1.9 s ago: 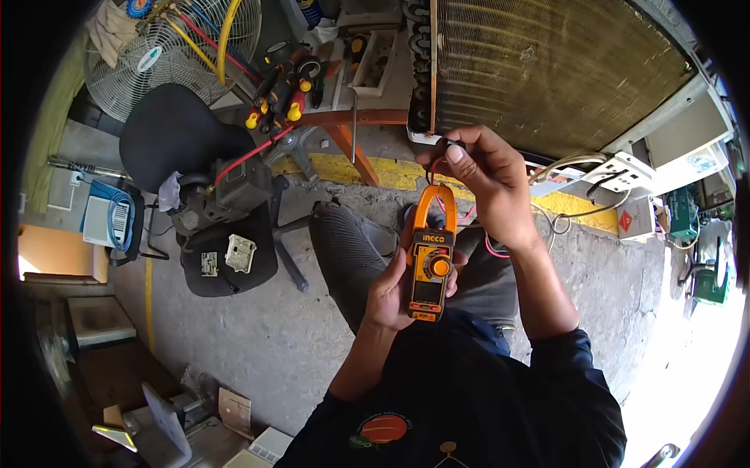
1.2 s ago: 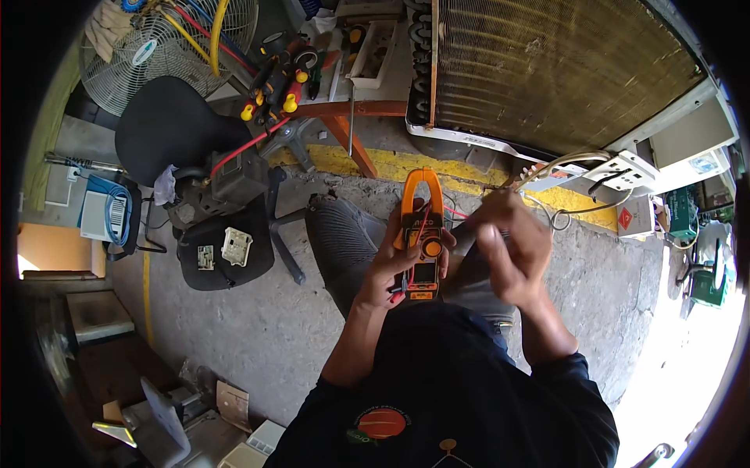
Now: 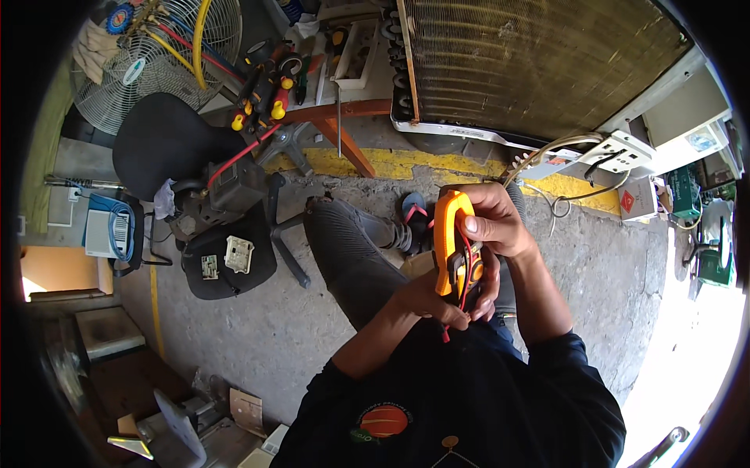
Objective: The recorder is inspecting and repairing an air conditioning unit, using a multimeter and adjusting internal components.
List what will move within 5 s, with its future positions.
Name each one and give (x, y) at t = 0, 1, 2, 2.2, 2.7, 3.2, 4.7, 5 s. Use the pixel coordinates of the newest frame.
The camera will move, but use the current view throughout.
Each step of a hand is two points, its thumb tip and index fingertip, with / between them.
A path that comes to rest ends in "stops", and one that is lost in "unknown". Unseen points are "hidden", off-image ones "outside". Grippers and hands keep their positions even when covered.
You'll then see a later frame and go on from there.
orange clamp multimeter with test leads: (456, 248) (464, 275) (466, 263) (466, 252) (464, 240) (444, 213) (445, 223) (434, 218)
left hand: (447, 318)/(492, 281) (476, 321)/(482, 305) (431, 280)/(485, 283) (429, 256)/(485, 273) (430, 226)/(484, 257) (446, 249)/(449, 226) (437, 244)/(434, 197) (432, 246)/(421, 191)
right hand: (457, 224)/(441, 223) (480, 280)/(464, 262) (484, 250)/(471, 246) (484, 246)/(474, 240) (484, 234)/(477, 225) (495, 227)/(485, 218) (459, 249)/(450, 250) (471, 247)/(469, 250)

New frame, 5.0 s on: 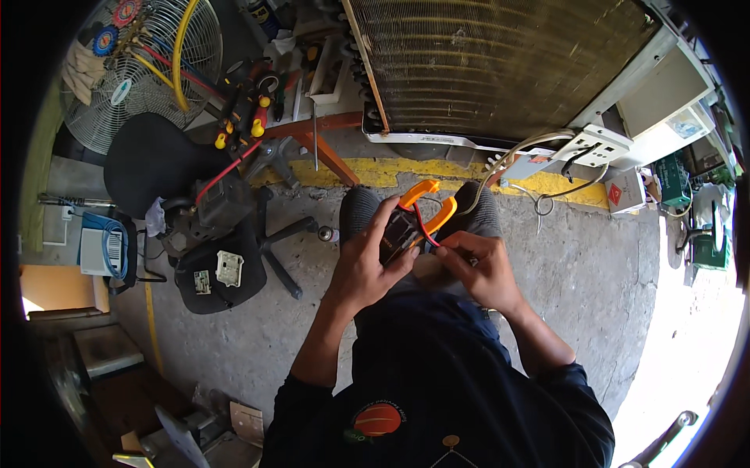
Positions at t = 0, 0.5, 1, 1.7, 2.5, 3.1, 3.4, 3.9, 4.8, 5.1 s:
orange clamp multimeter with test leads: (409, 226) (421, 266) (434, 282) (430, 274) (422, 243) (408, 235) (409, 247) (414, 304) (435, 287) (429, 284)
left hand: (409, 253)/(393, 201) (414, 300)/(418, 238) (418, 319)/(435, 255) (412, 300)/(433, 251) (404, 271)/(423, 229) (405, 267)/(395, 217) (408, 283)/(400, 228) (393, 339)/(420, 280) (418, 312)/(435, 261) (410, 308)/(429, 264)
right hand: (447, 252)/(445, 255) (473, 231)/(472, 232) (446, 262)/(432, 257) (474, 261)/(472, 268) (442, 254)/(444, 249) (436, 252)/(439, 253) (442, 240)/(453, 235) (458, 272)/(455, 276) (465, 271)/(459, 269) (474, 272)/(468, 273)

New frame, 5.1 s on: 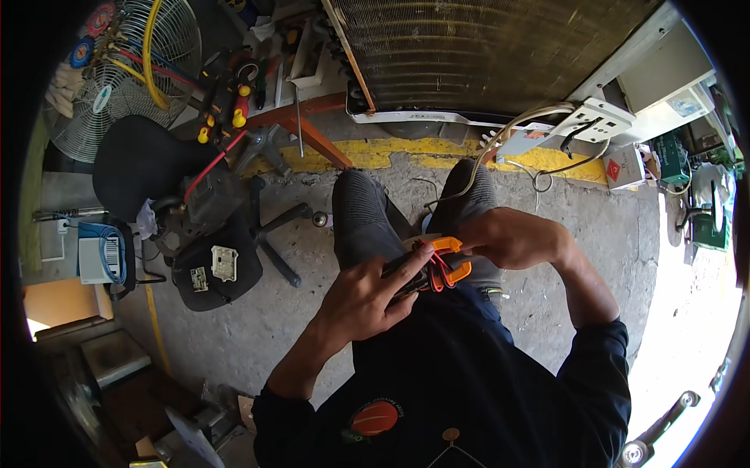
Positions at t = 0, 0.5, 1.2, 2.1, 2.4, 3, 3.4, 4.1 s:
orange clamp multimeter with test leads: (428, 268) (420, 198) (431, 227) (483, 208) (536, 245) (498, 299) (494, 314) (517, 351)
left hand: (408, 293)/(427, 247) (414, 235)/(413, 181) (426, 262)/(449, 211) (490, 253)/(482, 215) (493, 299)/(497, 284) (467, 326)/(457, 323) (461, 321)/(451, 318) (502, 363)/(494, 353)
right hand: (473, 253)/(468, 255) (420, 255)/(405, 230) (462, 258)/(447, 181) (486, 217)/(474, 191) (549, 237)/(532, 225) (509, 306)/(513, 293) (510, 313)/(514, 302) (511, 359)/(525, 355)

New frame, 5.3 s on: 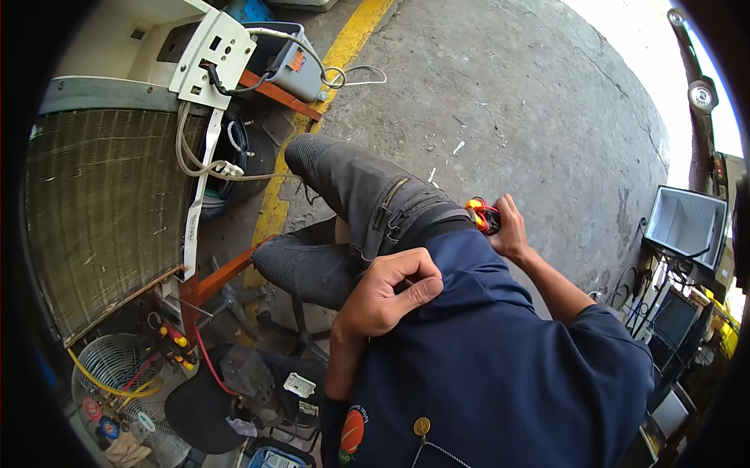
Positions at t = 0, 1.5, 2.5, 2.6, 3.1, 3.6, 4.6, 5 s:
orange clamp multimeter with test leads: (484, 218) (493, 205) (486, 221) (487, 215) (481, 205) (471, 201) (494, 222) (493, 221)
left hand: (440, 284)/(430, 293) (464, 219)/(466, 219) (459, 211)/(461, 215) (460, 208)/(462, 211) (467, 213)/(472, 208) (447, 232)/(455, 218) (414, 236)/(426, 213) (418, 234)/(427, 211)
right hand: (483, 226)/(494, 214) (508, 205)/(500, 194) (482, 230)/(497, 223) (493, 219)/(504, 210) (488, 214)/(497, 204) (474, 202)/(479, 185) (505, 243)/(484, 224) (505, 241)/(485, 227)

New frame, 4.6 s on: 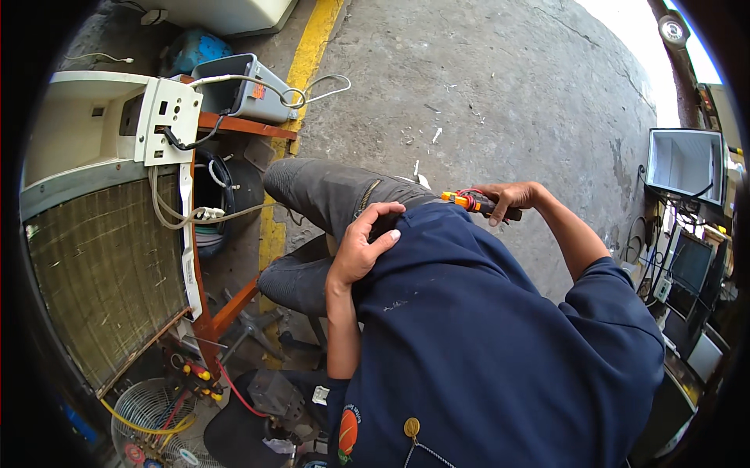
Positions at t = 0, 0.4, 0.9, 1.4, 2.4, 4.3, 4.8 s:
orange clamp multimeter with test leads: (479, 204) (479, 203) (462, 184) hidden hidden hidden hidden
left hand: (395, 236)/(402, 212) (397, 235)/(402, 210) (381, 237)/(380, 215) (308, 285)/(295, 286) (307, 450)/(301, 450) (279, 438)/(280, 436) (274, 439)/(275, 439)
right hand: (494, 222)/(470, 207) (494, 220)/(472, 209) (475, 198)/(452, 184) (390, 123)/(374, 126) (315, 146)/(318, 142) (312, 139)/(317, 132) (311, 138)/(316, 132)

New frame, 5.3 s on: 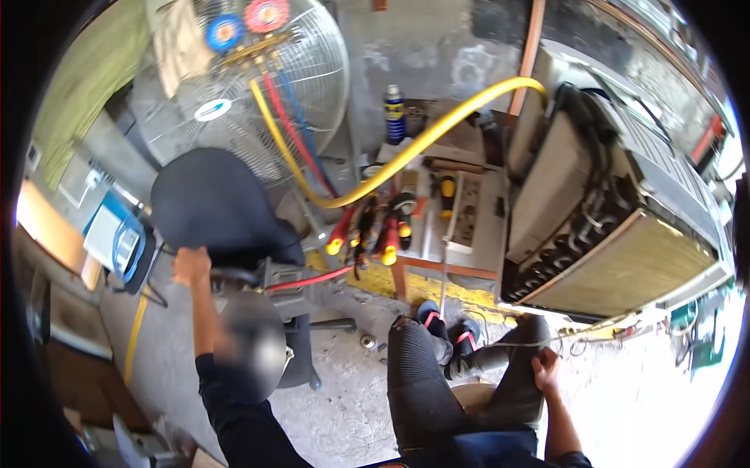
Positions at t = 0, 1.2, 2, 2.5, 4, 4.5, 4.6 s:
left hand: (198, 252)/(190, 257) (185, 242)/(198, 245) (182, 241)/(195, 245) (180, 240)/(193, 245) (183, 242)/(190, 243) (193, 245)/(190, 251) (194, 245)/(191, 252)

